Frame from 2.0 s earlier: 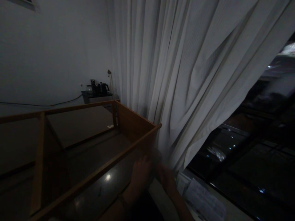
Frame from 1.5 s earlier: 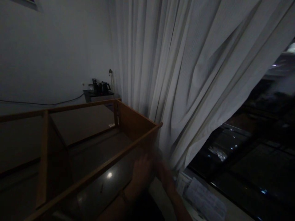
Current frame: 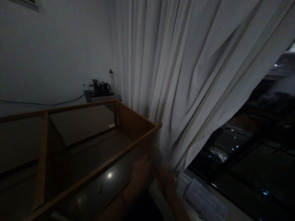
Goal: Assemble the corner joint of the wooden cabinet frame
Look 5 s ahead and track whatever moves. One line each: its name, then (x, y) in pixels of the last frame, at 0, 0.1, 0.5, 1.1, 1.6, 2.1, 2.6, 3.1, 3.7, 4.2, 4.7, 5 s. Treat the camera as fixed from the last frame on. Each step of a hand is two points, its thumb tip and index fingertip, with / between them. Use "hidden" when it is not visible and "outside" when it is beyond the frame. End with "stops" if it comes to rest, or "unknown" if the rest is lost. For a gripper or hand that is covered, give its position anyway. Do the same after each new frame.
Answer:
right hand: (156, 169)/(153, 164) (156, 168)/(154, 164) (158, 163)/(156, 169) (159, 163)/(155, 163) (158, 165)/(154, 169) unknown

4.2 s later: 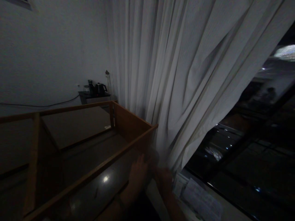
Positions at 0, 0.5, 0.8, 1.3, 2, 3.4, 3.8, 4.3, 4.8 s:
right hand: (153, 169)/(151, 166) (155, 164)/(151, 171) (155, 167)/(154, 170) (154, 166)/(151, 172) (155, 170)/(152, 167) (153, 168)/(154, 167) (153, 171)/(149, 168) stops

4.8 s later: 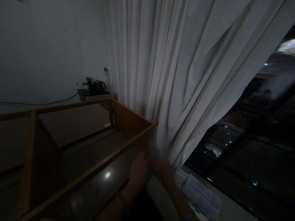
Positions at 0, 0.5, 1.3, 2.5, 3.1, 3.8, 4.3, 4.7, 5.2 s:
right hand: (153, 164)/(151, 165) (156, 161)/(151, 168) (154, 165)/(153, 167) (155, 163)/(154, 168) (149, 162)/(146, 168) (156, 168)/(150, 167) (155, 163)/(151, 166) (155, 165)/(152, 163) (156, 161)/(152, 170)

